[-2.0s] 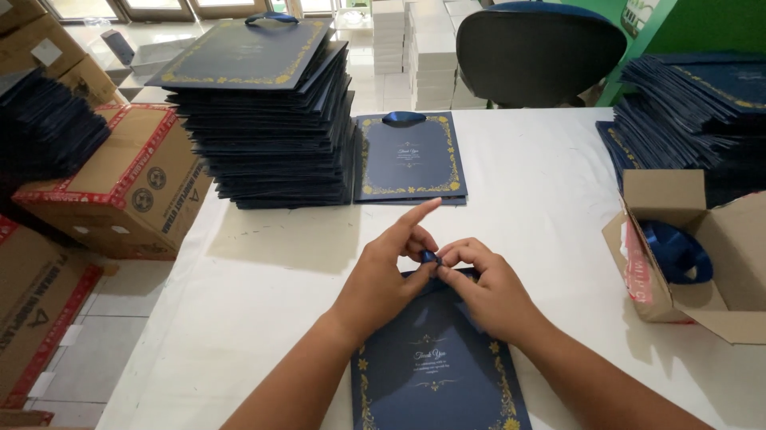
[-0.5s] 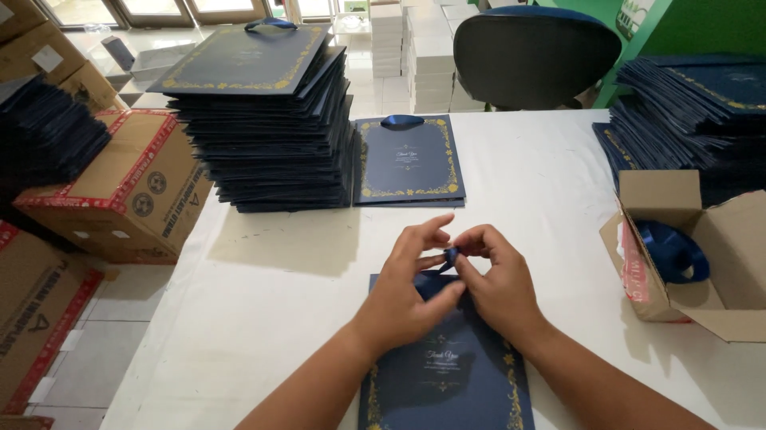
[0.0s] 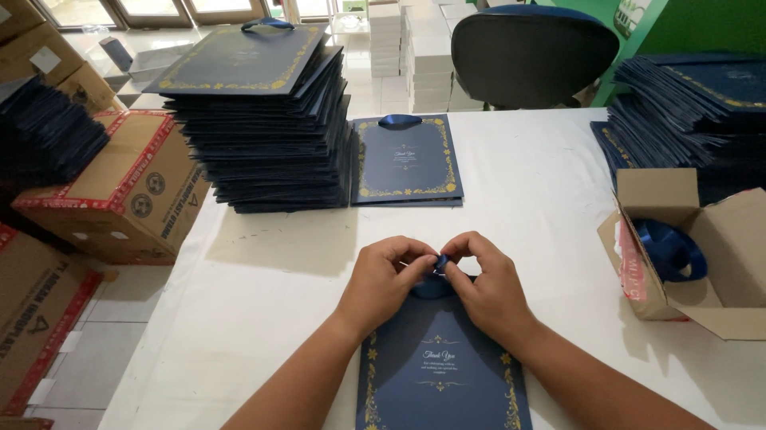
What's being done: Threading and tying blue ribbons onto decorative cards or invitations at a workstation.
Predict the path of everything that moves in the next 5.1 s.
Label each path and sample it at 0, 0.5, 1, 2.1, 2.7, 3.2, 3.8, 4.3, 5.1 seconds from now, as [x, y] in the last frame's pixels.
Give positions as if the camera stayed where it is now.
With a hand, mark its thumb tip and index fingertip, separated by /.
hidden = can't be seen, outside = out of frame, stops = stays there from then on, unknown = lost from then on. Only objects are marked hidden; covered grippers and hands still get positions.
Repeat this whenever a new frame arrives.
left hand: [438, 258]/[437, 252] [428, 248]/[430, 248] [431, 248]/[433, 249] [433, 256]/[435, 231] [445, 269]/[451, 267] [444, 269]/[449, 267] [445, 269]/[453, 267] stops
right hand: [447, 263]/[442, 255] [444, 259]/[441, 252] [445, 260]/[438, 253] [448, 249]/[442, 249] [441, 265]/[446, 245] [457, 248]/[453, 250] [460, 242]/[457, 246] [445, 261]/[453, 255] [449, 267]/[449, 252]

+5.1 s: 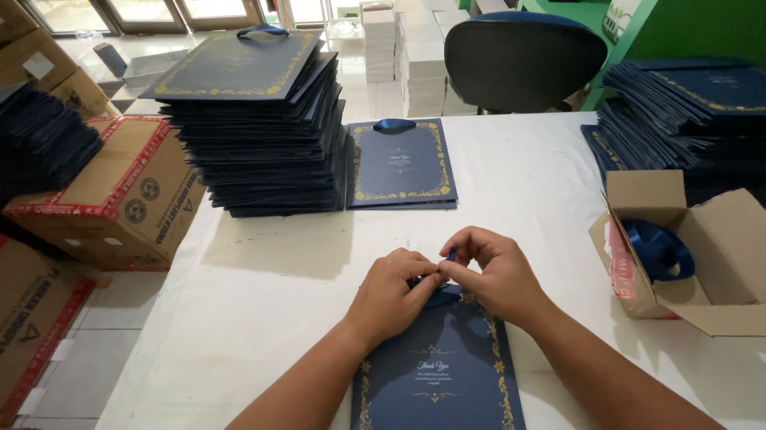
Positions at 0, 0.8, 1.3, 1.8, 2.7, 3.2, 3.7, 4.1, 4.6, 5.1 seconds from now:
navy paper gift bag with gold floral border: [433, 371] [435, 370] [478, 357] [496, 407] [495, 366] [480, 359] [564, 299] [451, 327] [439, 330] [438, 331]
blue satin ribbon: [444, 279] [444, 273] [520, 276] outside outside [493, 345] [491, 231] hidden hidden hidden
blue satin ribbon: hidden hidden hidden hidden hidden hidden hidden hidden [651, 250] outside
left hand: [440, 273]/[446, 272] [446, 273]/[437, 260] [423, 334]/[417, 321] outside/[472, 429] outside [435, 383]/[411, 336] [436, 278]/[404, 245] [402, 282]/[391, 233] [465, 338]/[456, 275] [463, 337]/[455, 274]
right hand: [442, 268]/[441, 253] [447, 249]/[448, 242] [584, 233]/[632, 218] outside outside/[608, 427] [657, 412]/[670, 347] [567, 393]/[592, 365] outside/[450, 363] [652, 256]/[670, 255] outside

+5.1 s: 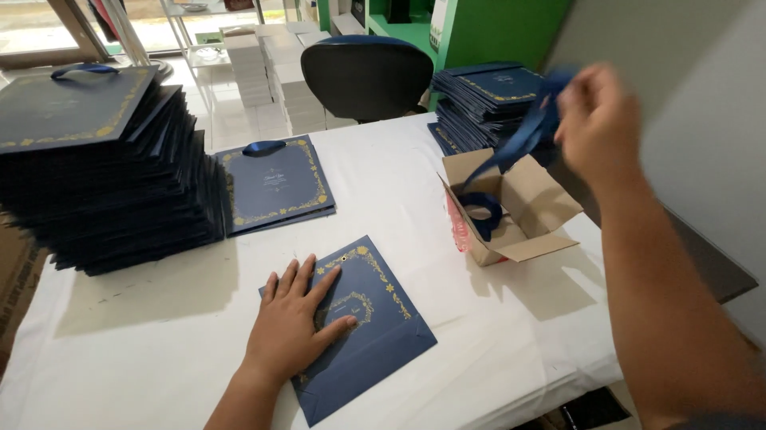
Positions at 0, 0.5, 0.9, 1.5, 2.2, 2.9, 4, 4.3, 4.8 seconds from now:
blue satin ribbon: [527, 131] [301, 302] [336, 256] [391, 247] [387, 232] [387, 233] [397, 243] stops
left hand: [354, 317]/[339, 265] [335, 336]/[260, 256] [299, 256]/[287, 285] [316, 303]/[313, 308] [320, 283]/[312, 295] [309, 278]/[310, 276] [315, 281]/[318, 280] stops
right hand: [560, 96]/[563, 97] [333, 302]/[335, 300] [353, 241]/[359, 246] [308, 302]/[291, 265] [325, 289]/[314, 266] [321, 281]/[317, 278] [326, 283]/[329, 289] stops

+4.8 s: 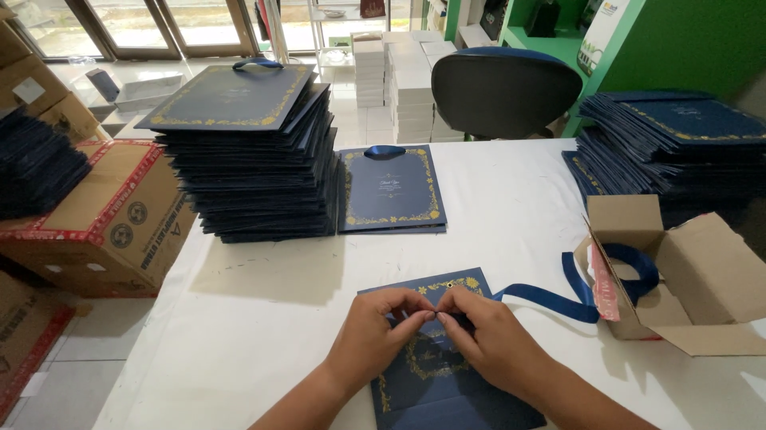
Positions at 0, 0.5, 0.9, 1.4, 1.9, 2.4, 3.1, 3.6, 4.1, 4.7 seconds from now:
navy paper gift bag with gold floral border: [438, 357] [438, 357] [438, 357] [438, 357] [438, 357] [438, 357] [425, 399] [431, 405] [431, 407] [424, 410]
left hand: [433, 314]/[434, 314] [426, 313]/[432, 314] [425, 318]/[438, 320] [426, 316]/[435, 315] [429, 307]/[432, 321] [430, 311]/[429, 296] [418, 335]/[417, 323] [425, 347]/[433, 350] [420, 341]/[433, 348] [432, 347]/[437, 353]
right hand: [440, 316]/[443, 325] [444, 318]/[439, 322] [445, 310]/[437, 315] [440, 310]/[437, 317] [440, 314]/[435, 315] [442, 315]/[442, 313] [436, 324]/[438, 331] [445, 342]/[448, 347] [438, 345]/[445, 348] [442, 356]/[452, 361]

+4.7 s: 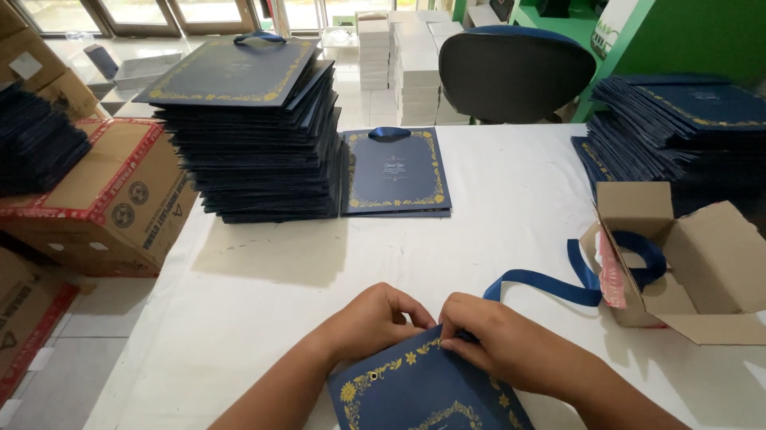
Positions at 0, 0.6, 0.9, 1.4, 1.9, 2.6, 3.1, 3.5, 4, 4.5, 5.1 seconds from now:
navy paper gift bag with gold floral border: [425, 394] [431, 394] [435, 393] [435, 392] [435, 391] [433, 390] [435, 392] [434, 387] [410, 383] [441, 390] [445, 399]
blue satin ribbon: [535, 279] [534, 279] [535, 279] [534, 280] [535, 279] [537, 319] [464, 312] [426, 276] [347, 263] [380, 258] [422, 290]
left hand: [435, 333]/[439, 339] [437, 336]/[438, 336] [440, 334]/[440, 336] [435, 331]/[441, 335] [439, 330]/[443, 333] [374, 254]/[366, 228] [465, 332]/[455, 307] [413, 268]/[421, 274] [296, 208]/[338, 228] [305, 211]/[346, 212] [441, 299]/[447, 295]
right hand: [444, 341]/[455, 346] [446, 339]/[455, 347] [449, 337]/[457, 344] [447, 336]/[456, 345] [447, 336]/[456, 342] [436, 338]/[430, 302] [470, 305]/[465, 296] [448, 306]/[446, 311] [410, 330]/[402, 273] [452, 343]/[438, 278] [439, 297]/[428, 267]

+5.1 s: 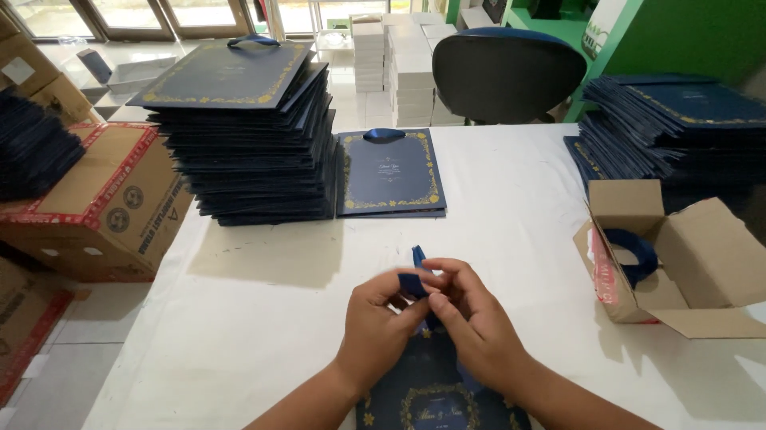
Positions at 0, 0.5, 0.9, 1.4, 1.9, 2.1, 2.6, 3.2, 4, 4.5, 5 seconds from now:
blue satin ribbon: [416, 287] [438, 293] [437, 300] [437, 293] [434, 287] [433, 287] [433, 287] [435, 291] stops
left hand: [435, 295]/[441, 291] [429, 284]/[421, 293] [436, 297]/[418, 308] [434, 298]/[435, 277] [430, 297]/[430, 294] stops
right hand: [433, 293]/[423, 264] [448, 283]/[449, 263] [423, 317]/[422, 277] [443, 296]/[448, 303] [434, 303]/[432, 292] [437, 300]/[433, 296] [438, 298]/[433, 297] [433, 303]/[436, 302] [438, 298]/[434, 301] [439, 302]/[434, 297] [441, 304]/[438, 301]

